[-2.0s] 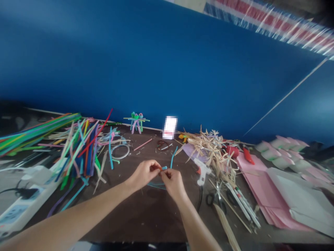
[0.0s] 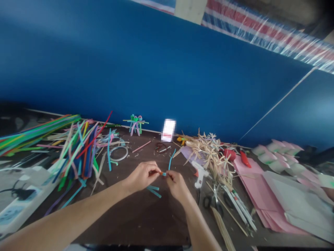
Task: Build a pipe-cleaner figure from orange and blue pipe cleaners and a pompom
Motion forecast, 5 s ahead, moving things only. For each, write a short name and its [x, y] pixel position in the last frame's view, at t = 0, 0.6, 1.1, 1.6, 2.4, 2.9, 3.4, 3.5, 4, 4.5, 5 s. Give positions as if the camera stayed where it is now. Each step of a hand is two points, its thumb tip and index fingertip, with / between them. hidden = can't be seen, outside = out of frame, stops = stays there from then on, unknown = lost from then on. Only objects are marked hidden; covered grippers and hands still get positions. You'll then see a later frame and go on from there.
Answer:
right hand: [166, 175]/[163, 181] [166, 175]/[164, 179] [162, 181]/[160, 187] [167, 173]/[165, 179] [165, 174]/[165, 185] [165, 181]/[162, 184] [170, 174]/[166, 179] [168, 176]/[165, 183] [168, 179]/[165, 184] [166, 173]/[167, 183] [163, 176]/[160, 184]

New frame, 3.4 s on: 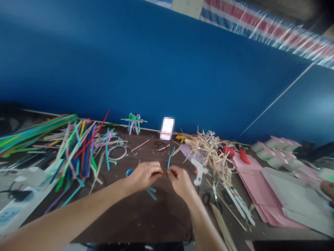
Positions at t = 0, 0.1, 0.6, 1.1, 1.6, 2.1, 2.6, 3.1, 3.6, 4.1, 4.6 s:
right hand: [169, 172]/[166, 177] [167, 174]/[165, 181] [167, 177]/[164, 182] [165, 171]/[166, 181] [162, 174]/[160, 183] [163, 171]/[161, 183] [166, 181]/[163, 182] [165, 170]/[165, 177] [163, 181]/[159, 182] [164, 174]/[164, 178] [159, 175]/[157, 184]

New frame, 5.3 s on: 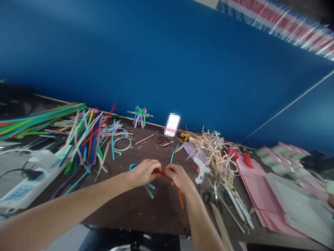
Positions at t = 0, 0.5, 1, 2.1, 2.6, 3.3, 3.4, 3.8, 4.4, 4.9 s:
left hand: [160, 174]/[160, 175] [158, 174]/[158, 175] [158, 177]/[161, 179] [161, 172]/[161, 175] [158, 167]/[157, 171] [156, 173]/[161, 175] [155, 173]/[159, 175] [160, 175]/[160, 176] [157, 167]/[159, 169] [159, 170]/[157, 174]
right hand: [165, 171]/[164, 175] [164, 171]/[162, 174] [164, 175]/[165, 177] [166, 168]/[165, 172] [158, 177]/[157, 183] [164, 169]/[164, 174] [164, 169]/[163, 174] [163, 169]/[164, 175] [160, 172]/[162, 184] [166, 177]/[162, 179]

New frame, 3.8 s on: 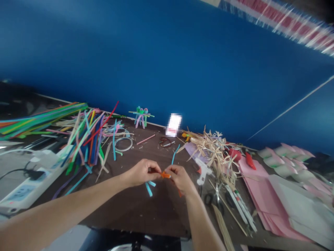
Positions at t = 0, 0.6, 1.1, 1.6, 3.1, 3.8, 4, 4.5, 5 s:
orange and blue pipe-cleaner figure: [160, 173] [160, 168] [160, 174] [160, 171] [162, 162] [158, 164] [157, 163] [155, 164] [154, 165]
left hand: [162, 176]/[161, 177] [159, 167]/[160, 170] [160, 171]/[158, 175] [161, 170]/[162, 172] [162, 163]/[168, 164] [166, 164]/[165, 162] [163, 166]/[163, 163] [160, 168]/[162, 169] [160, 169]/[161, 167]
right hand: [164, 170]/[165, 176] [161, 173]/[163, 185] [167, 178]/[164, 180] [162, 172]/[161, 177] [175, 164]/[172, 162] [170, 168]/[166, 167] [164, 170]/[162, 173] [164, 174]/[161, 178] [163, 171]/[164, 176]

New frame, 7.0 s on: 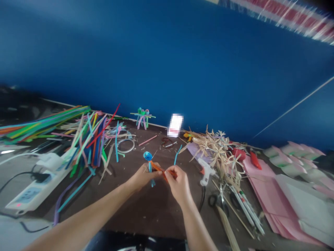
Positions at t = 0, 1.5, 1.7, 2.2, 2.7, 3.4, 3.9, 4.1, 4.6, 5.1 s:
left hand: [163, 172]/[163, 173] [162, 168]/[162, 164] [163, 169]/[165, 167] [163, 173]/[163, 169] [162, 167]/[159, 167] [164, 173]/[161, 172] [163, 173]/[162, 174] [163, 173]/[162, 174] [164, 171]/[162, 170] [163, 171]/[162, 168]
right hand: [167, 171]/[166, 175] [160, 176]/[157, 182] [162, 178]/[160, 186] [166, 171]/[167, 175] [164, 172]/[161, 173] [169, 171]/[168, 177] [165, 170]/[166, 173] [164, 170]/[163, 173] [165, 171]/[163, 174] [165, 174]/[161, 173]

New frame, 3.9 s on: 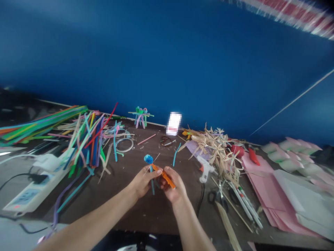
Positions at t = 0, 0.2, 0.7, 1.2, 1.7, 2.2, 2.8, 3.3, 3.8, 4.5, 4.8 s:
right hand: [164, 168]/[165, 171] [163, 168]/[162, 171] [164, 169]/[162, 172] [165, 172]/[161, 171] [168, 172]/[164, 172] [169, 172]/[162, 169] [170, 171]/[162, 167] [165, 174]/[164, 167] [165, 172]/[164, 174] [163, 173]/[164, 177] [171, 166]/[171, 171]

